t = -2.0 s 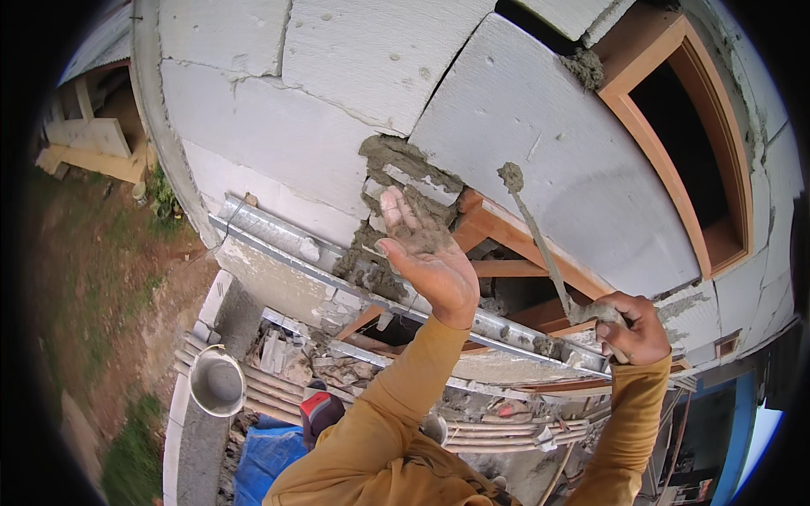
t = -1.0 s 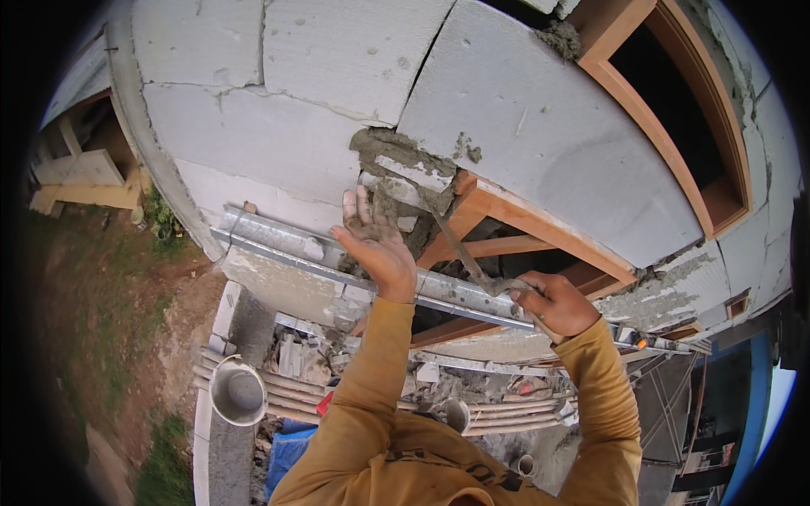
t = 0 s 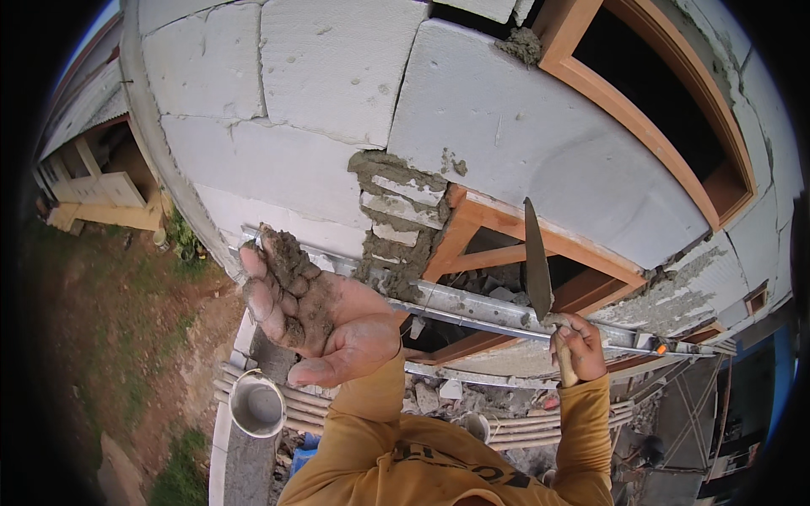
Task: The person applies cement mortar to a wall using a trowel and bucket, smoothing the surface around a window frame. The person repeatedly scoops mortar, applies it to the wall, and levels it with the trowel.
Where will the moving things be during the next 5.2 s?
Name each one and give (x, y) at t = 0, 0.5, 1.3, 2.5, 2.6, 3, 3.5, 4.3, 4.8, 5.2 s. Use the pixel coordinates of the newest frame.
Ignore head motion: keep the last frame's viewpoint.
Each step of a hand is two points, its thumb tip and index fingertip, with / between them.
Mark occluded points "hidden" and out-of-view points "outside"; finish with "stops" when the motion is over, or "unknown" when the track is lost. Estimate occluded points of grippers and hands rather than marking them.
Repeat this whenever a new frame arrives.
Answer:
trowel with wooden handle: (540, 288) (525, 333) (447, 321) (517, 426) (512, 439) (506, 441) stops
wedge-shaped white block fragment: (643, 342) (643, 342) (643, 342) (643, 342) (643, 342) (643, 342) (643, 342) (653, 343) (701, 258) (688, 237)
left hand: (314, 337)/(280, 243) (306, 280)/(305, 270) (373, 273)/(363, 262) (490, 328)/(492, 321) (517, 329)/(519, 321) (569, 328)/(573, 310) (576, 333)/(578, 318) (576, 343)/(572, 324) (581, 350)/(589, 331) (651, 280)/(661, 255)
right hand: (563, 329)/(553, 321) (540, 370)/(541, 361) (485, 355)/(493, 341) (488, 445)/(486, 446) (484, 451)/(483, 452) (498, 453)/(497, 457) (604, 357)/(608, 355) (644, 343)/(657, 341) (686, 275)/(703, 273) (669, 250)/(685, 247)

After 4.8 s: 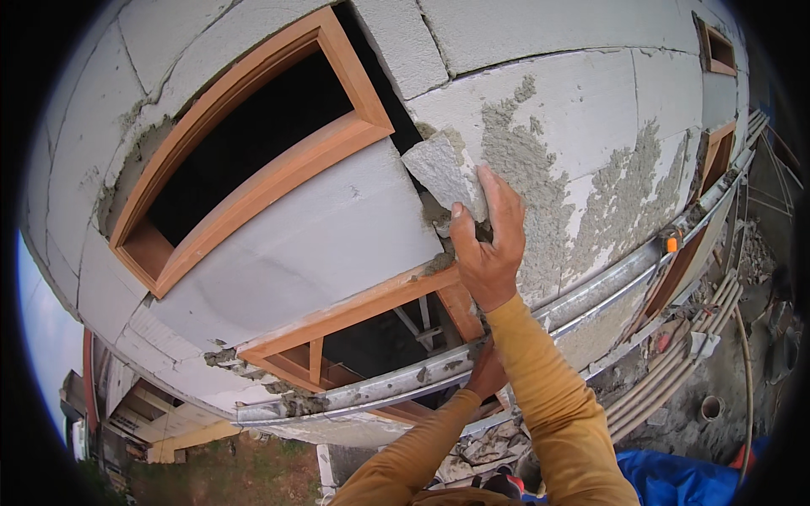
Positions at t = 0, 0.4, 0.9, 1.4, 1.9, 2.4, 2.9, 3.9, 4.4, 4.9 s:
wedge-shaped white block fragment: (444, 173) (418, 170) (409, 168) (411, 169) (419, 181) stops
small white block fragment: hidden hidden hidden hidden hidden hidden (267, 417) (154, 325) (126, 285) (133, 273)
left hand: (518, 361)/(512, 334) (362, 307)/(341, 273) (331, 322)/(328, 302) (317, 346)/(317, 333) (356, 393)/(355, 384) (378, 443)/(376, 435) (277, 414)/(263, 415) (161, 338)/(151, 330) (127, 290)/(125, 291) (133, 281)/(137, 284)
right hand: (467, 213)/(487, 174) (418, 214)/(434, 182) (418, 204)/(424, 182) (430, 197)/(435, 181) (522, 313)/(529, 299) (535, 321)/(549, 310) (426, 374)/(436, 359) (426, 377)/(443, 357) (420, 380)/(438, 360) (418, 381)/(434, 361)

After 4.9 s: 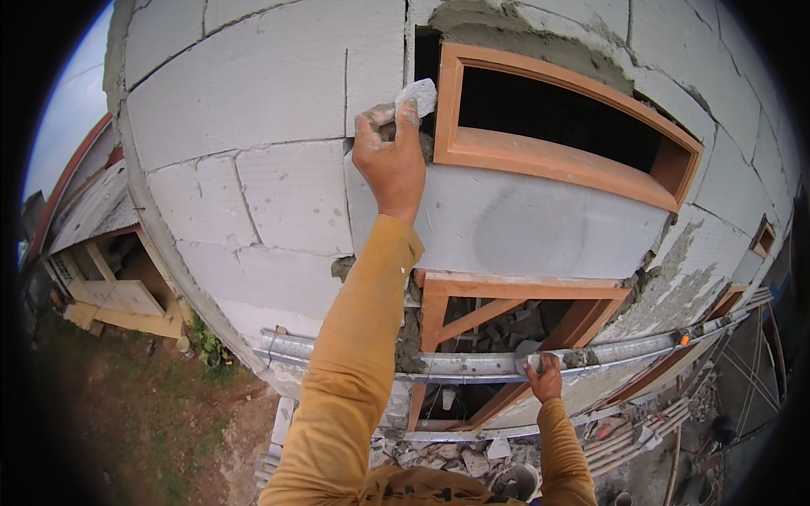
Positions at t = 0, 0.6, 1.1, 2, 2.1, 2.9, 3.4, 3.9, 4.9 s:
flat squarish white block fragment: (532, 363) (532, 363) (533, 364) (551, 367) (553, 372) (554, 413) (556, 415) (535, 416) (534, 369)
left hand: (411, 106)/(397, 113) (421, 122)/(411, 117) (421, 113)/(416, 115) (368, 137)/(369, 113) (358, 145)/(362, 120) (543, 416)/(546, 401) (558, 398)/(556, 404) (537, 409)/(537, 405) (543, 383)/(542, 349)
right hand: (527, 367)/(541, 355) (527, 368)/(542, 355) (526, 368)/(541, 357) (560, 373)/(561, 371) (565, 375)/(562, 373) (573, 413)/(561, 413) (574, 419)/(571, 410) (558, 418)/(550, 413) outside

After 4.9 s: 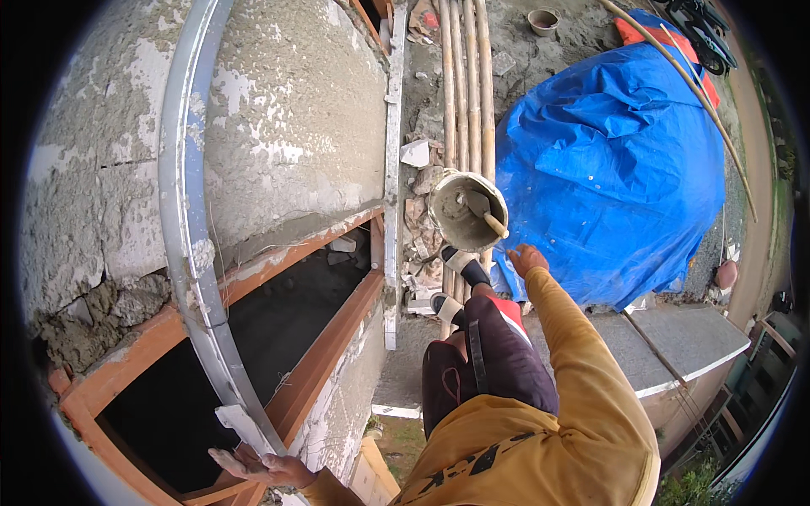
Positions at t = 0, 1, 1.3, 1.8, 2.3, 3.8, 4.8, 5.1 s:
trowel with wooden handle: (483, 211) (483, 211) hidden hidden hidden (472, 227) (415, 410) (412, 416)
white mortar bucket: (468, 211) (468, 211) (468, 211) hidden hidden (446, 233) (385, 428) (368, 403)
tiny white block chip: hidden (449, 198) (150, 214) (51, 338) stops
left hand: (258, 454)/(216, 452) (416, 344)/(405, 334) (402, 363)/(387, 352) (403, 391)/(385, 387) (397, 389)/(384, 382) (432, 244)/(418, 248) (323, 393)/(332, 388) (315, 384)/(328, 376)
right hand: (508, 252)/(519, 250) (454, 198)/(456, 196) (178, 226)/(168, 182) (59, 339)/(53, 329) (58, 348)/(49, 339) (489, 245)/(491, 241) (451, 431)/(452, 421) (446, 436)/(440, 425)

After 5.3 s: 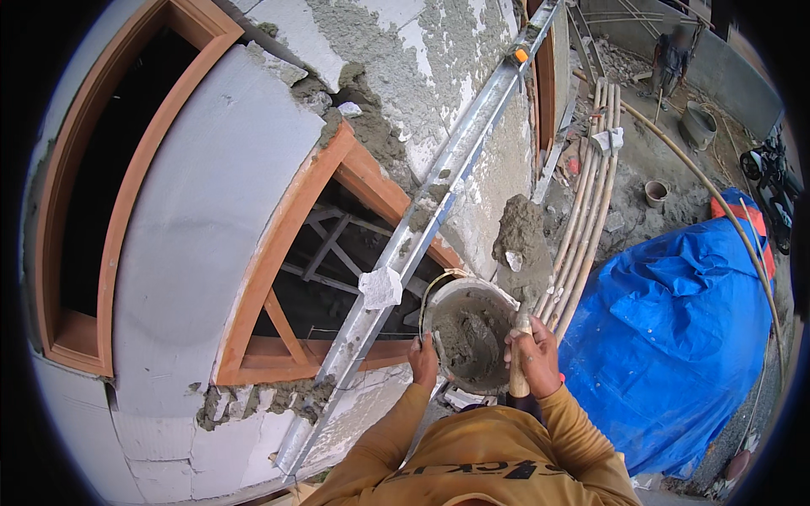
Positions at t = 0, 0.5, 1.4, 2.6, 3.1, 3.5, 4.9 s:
trowel with wooden handle: (523, 288) (369, 148) (403, 192) (473, 365) (507, 305) (499, 76) (495, 330)
white mortar bucket: (472, 335) (450, 366) (455, 360) (490, 336) (459, 343) (431, 379) (458, 361)
left hand: (425, 334)/(431, 339) (403, 372)/(411, 377) (415, 351)/(423, 353) (440, 315)/(441, 320) (413, 330)/(419, 334) (403, 359)/(409, 357) (434, 331)/(428, 334)
right hand: (516, 331)/(510, 322) (329, 202)/(360, 181) (390, 243)/(405, 222) (494, 386)/(495, 383) (513, 336)/(504, 336) (418, 134)/(445, 118) (519, 350)/(523, 343)

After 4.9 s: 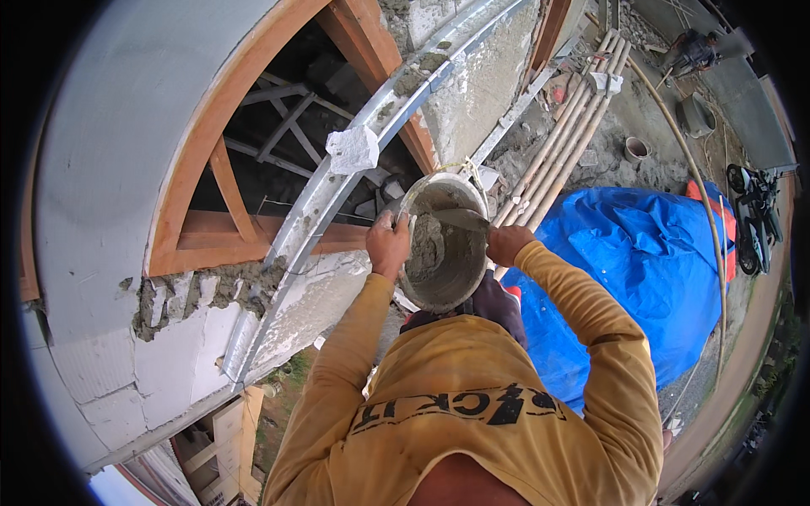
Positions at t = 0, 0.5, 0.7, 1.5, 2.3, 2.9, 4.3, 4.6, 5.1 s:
trowel with wooden handle: (468, 223) (448, 254) (467, 232) (482, 185) outside outside outside outside outside
white mortar bucket: (442, 243) (445, 235) (450, 238) (429, 221) (408, 269) (419, 278) (425, 254) (412, 263) (431, 245)
left hand: (404, 212)/(395, 216) (396, 212)/(393, 218) (412, 210)/(405, 215) (374, 212)/(378, 216) (365, 249)/(372, 257) (377, 246)/(385, 256) (377, 256)/(382, 269) (375, 257)/(382, 267) (379, 245)/(386, 252)
right hand: (492, 249)/(496, 242) (470, 282)/(476, 281) (481, 265)/(486, 258) (483, 237)/(466, 216) outside (226, 25)/outside outside outside outside

